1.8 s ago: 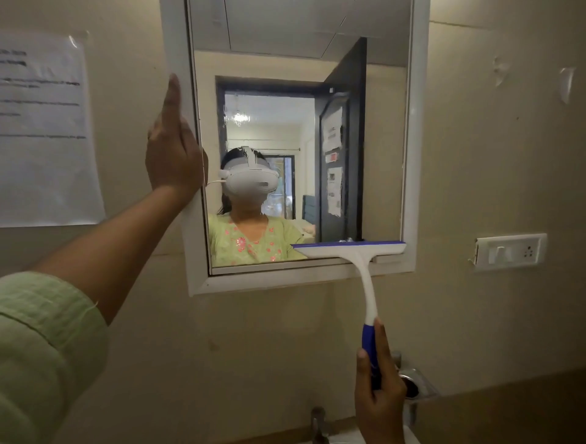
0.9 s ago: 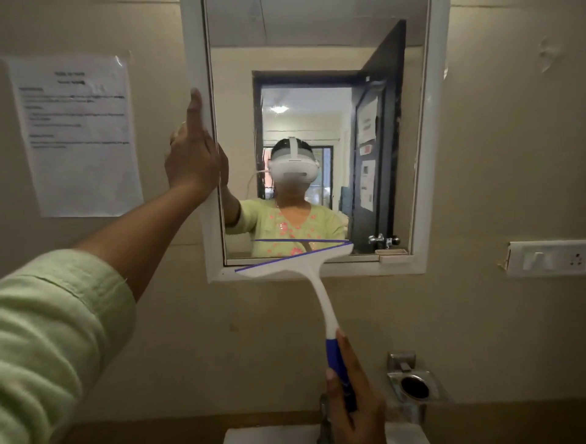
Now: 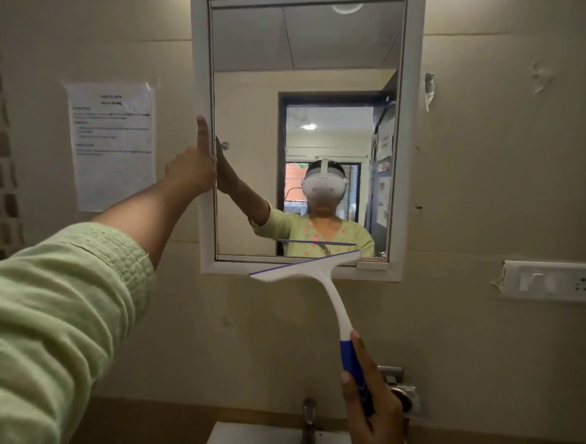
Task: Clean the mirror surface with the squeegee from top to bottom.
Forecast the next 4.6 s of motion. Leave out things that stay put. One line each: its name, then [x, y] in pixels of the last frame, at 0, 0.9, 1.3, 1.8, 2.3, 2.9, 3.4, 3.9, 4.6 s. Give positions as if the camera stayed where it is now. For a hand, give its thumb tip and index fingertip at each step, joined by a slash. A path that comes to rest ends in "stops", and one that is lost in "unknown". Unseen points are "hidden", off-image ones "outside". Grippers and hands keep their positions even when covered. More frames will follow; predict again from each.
white squeegee with blue handle: [343, 319] [342, 307] [312, 163] [255, 45] [258, 46] [253, 94] [254, 130] [255, 208] [255, 281]
left hand: [211, 161]/[196, 113] [215, 194]/[197, 115] [210, 200]/[202, 122] [210, 195]/[202, 125] [211, 198]/[203, 129] [210, 198]/[201, 129] [213, 201]/[196, 128] [213, 202]/[196, 127] [207, 207]/[199, 130]
right hand: [345, 372]/[353, 330] [331, 366]/[333, 323] [303, 207]/[327, 169] [251, 84]/[267, 48] [252, 84]/[270, 47] [246, 133]/[265, 100] [244, 170]/[261, 136] [243, 250]/[259, 218] [238, 333]/[253, 300]

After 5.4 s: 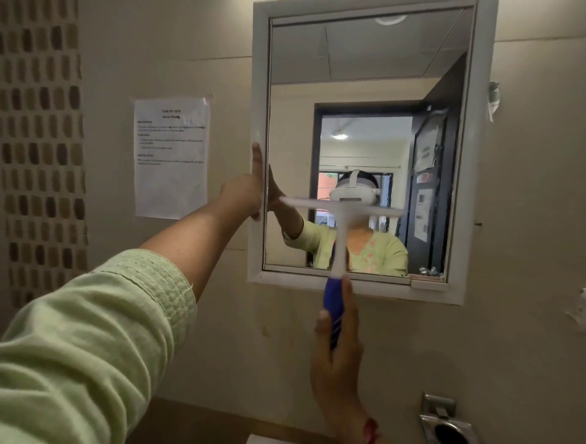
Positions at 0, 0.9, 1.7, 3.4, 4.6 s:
white squeegee with blue handle: [339, 263] [366, 57] [348, 156] [325, 323] [416, 64]
left hand: [262, 212]/[254, 140] [257, 211]/[254, 142] [258, 213]/[254, 144] [262, 206]/[253, 153] [261, 178]/[244, 166]
right hand: [320, 314]/[340, 281] [360, 93]/[381, 62] [338, 191]/[360, 164] [312, 369]/[330, 341] [407, 103]/[435, 64]

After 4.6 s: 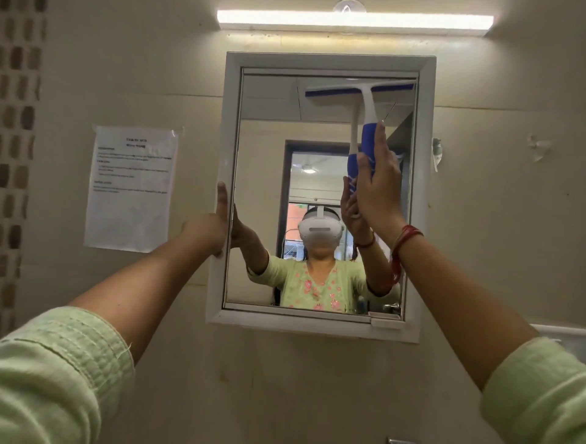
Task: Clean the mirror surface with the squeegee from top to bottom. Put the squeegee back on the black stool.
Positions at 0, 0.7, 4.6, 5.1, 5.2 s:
left hand: [226, 212]/[208, 200] [226, 251]/[222, 179] unknown
right hand: [363, 152]/[386, 122] [361, 166]/[383, 138] unknown

